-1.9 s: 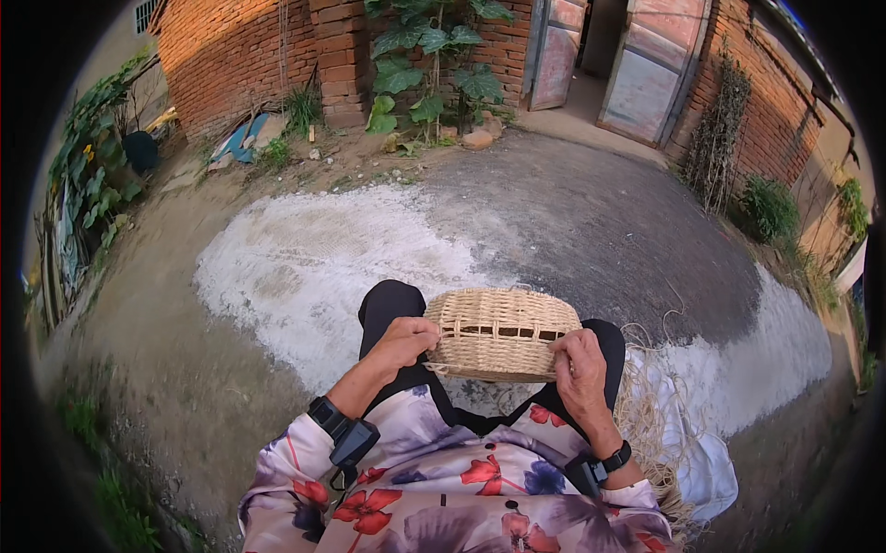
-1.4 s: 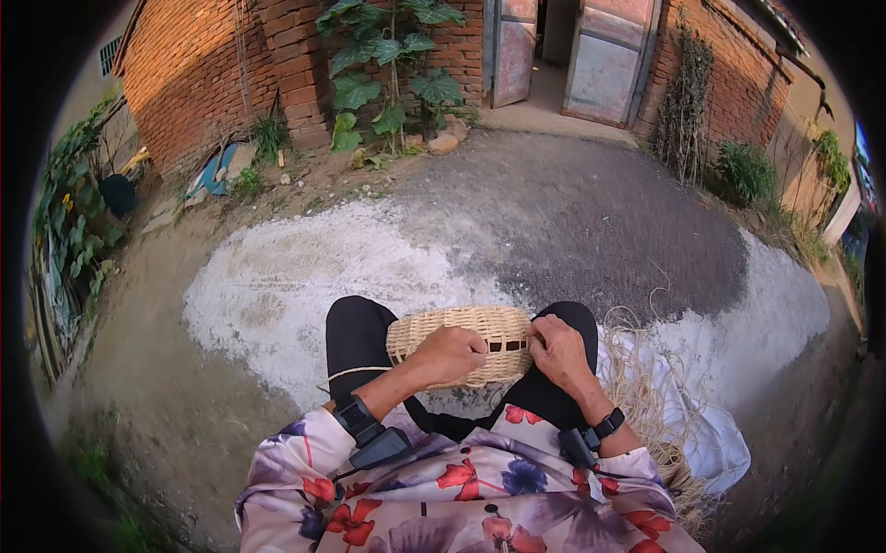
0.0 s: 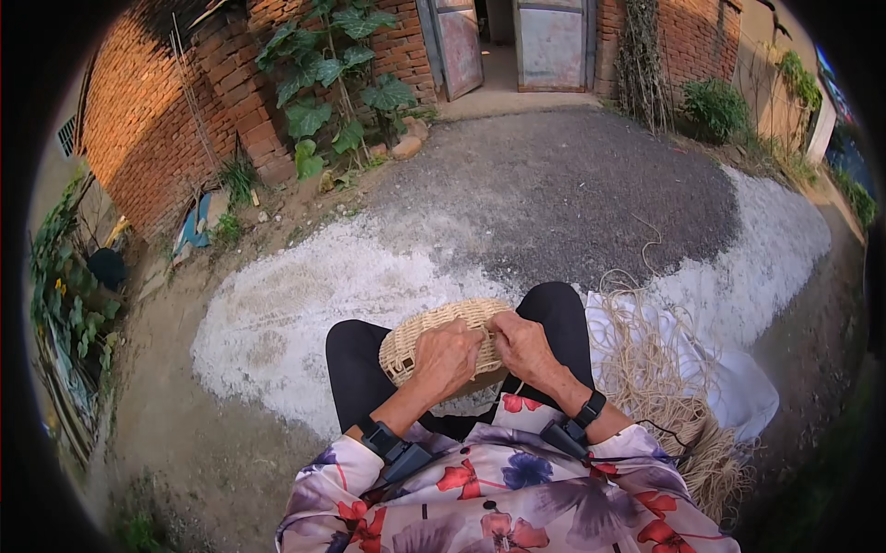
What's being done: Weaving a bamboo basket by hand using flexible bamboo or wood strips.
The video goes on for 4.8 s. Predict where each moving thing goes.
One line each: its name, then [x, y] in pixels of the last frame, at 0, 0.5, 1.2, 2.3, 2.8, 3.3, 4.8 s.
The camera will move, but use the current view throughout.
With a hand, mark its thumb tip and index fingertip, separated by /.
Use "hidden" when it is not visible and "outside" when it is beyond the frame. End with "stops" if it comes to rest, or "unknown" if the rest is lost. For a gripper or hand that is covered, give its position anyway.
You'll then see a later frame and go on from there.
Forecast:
long pale weaving strip: [519, 387] [517, 374] [514, 371] [385, 352] [440, 341] [458, 342] [491, 354]
left hand: [477, 344]/[479, 339] [476, 346]/[479, 341] [473, 338]/[471, 337] [345, 360]/[340, 347] [410, 331]/[408, 319] [443, 356]/[442, 352] [456, 355]/[459, 347]
right hand: [498, 335]/[493, 330] [495, 335]/[490, 323] [493, 332]/[495, 314] [543, 301]/[536, 299] [465, 350]/[458, 337] [474, 344]/[478, 342] [463, 331]/[467, 350]

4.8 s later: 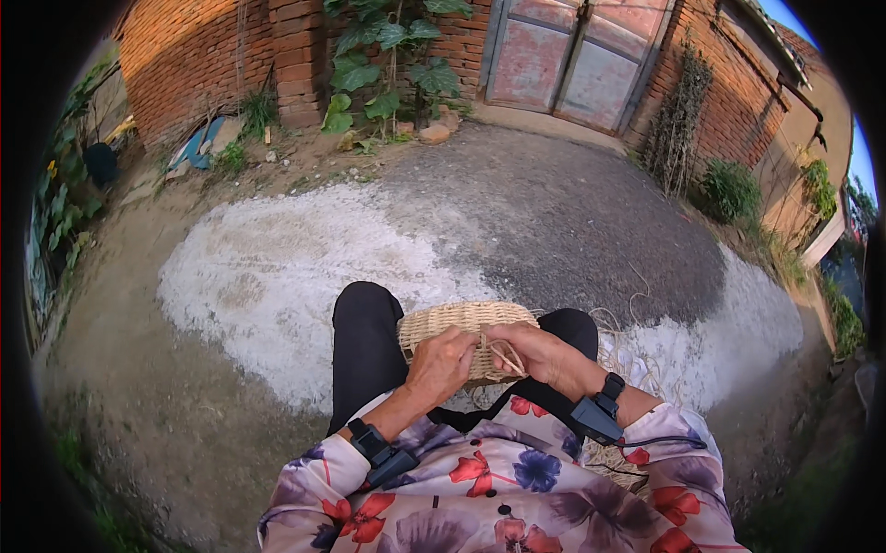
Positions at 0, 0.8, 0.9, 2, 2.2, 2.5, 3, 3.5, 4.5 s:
long pale weaving strip: [507, 355] [519, 355] [525, 349] [438, 320] [398, 344] [388, 318] [352, 354] [387, 360] [468, 344]
left hand: [471, 349]/[476, 341] [476, 336]/[472, 330] [475, 336]/[470, 330] [377, 289]/[378, 298] [339, 349]/[339, 333] [326, 282]/[317, 273] [233, 359]/[230, 334] [426, 365]/[425, 348] [413, 353]/[424, 328]
right hand: [486, 327]/[484, 346] [513, 327]/[504, 342] [517, 329]/[507, 342] [570, 344]/[571, 340] [612, 345]/[611, 344] [591, 352]/[590, 353] [566, 358]/[566, 352] [547, 359]/[540, 350] [510, 326]/[500, 312]

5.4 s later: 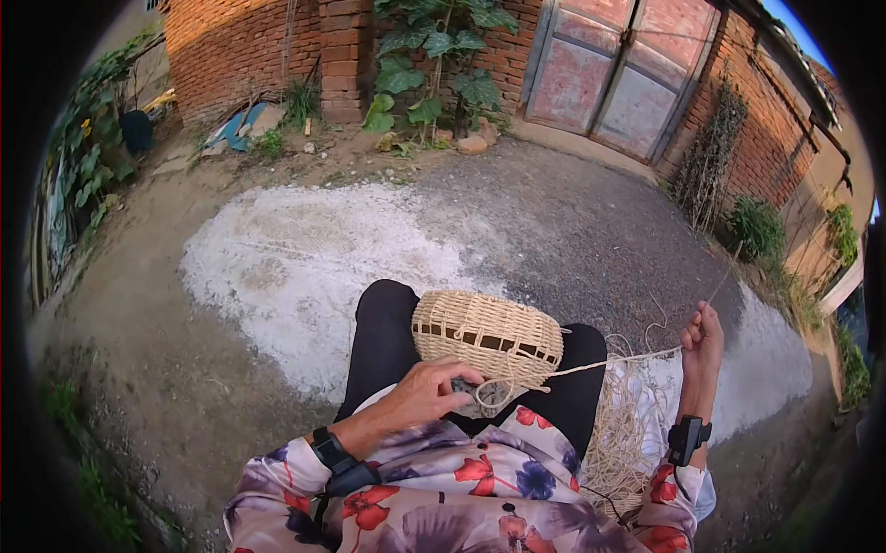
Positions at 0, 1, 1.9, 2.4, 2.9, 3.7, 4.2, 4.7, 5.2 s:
long pale weaving strip: [588, 366] [506, 401] [490, 390] [492, 387] [483, 387] [481, 383] [482, 384] [395, 333] [357, 363]
left hand: [463, 406]/[477, 399] [474, 363]/[485, 343] [477, 354]/[487, 322] [477, 344]/[477, 336] [451, 339]/[454, 319] [455, 337]/[469, 313] [456, 337]/[460, 309] [320, 332]/[331, 320] [195, 376]/[194, 366]
right hand: [706, 306]/[699, 301] [559, 363]/[564, 365] [505, 363]/[501, 350] [477, 339]/[475, 328] [499, 361]/[506, 359] [490, 353]/[497, 352] [483, 353]/[487, 351] [559, 339]/[562, 325] [557, 364]/[555, 355]

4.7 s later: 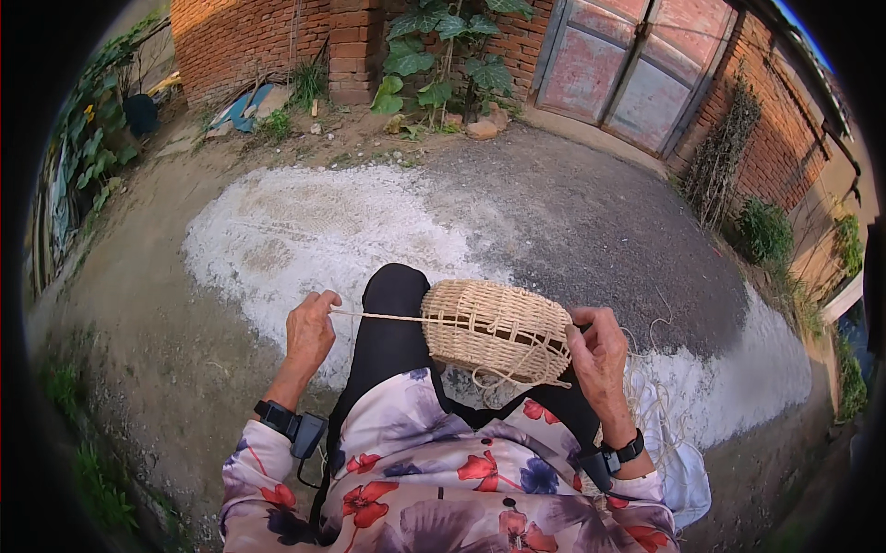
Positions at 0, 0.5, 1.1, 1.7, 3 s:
long pale weaving strip: [401, 318] [360, 346] [431, 336] [423, 327] [375, 362]
left hand: [324, 315]/[335, 302] [193, 357]/[193, 347] [425, 342]/[429, 334] [425, 333]/[428, 328] [507, 372]/[513, 352]
right hand: [571, 332]/[575, 318] [567, 358]/[565, 348] [531, 357]/[523, 344] [534, 347]/[526, 337] [580, 342]/[579, 334]

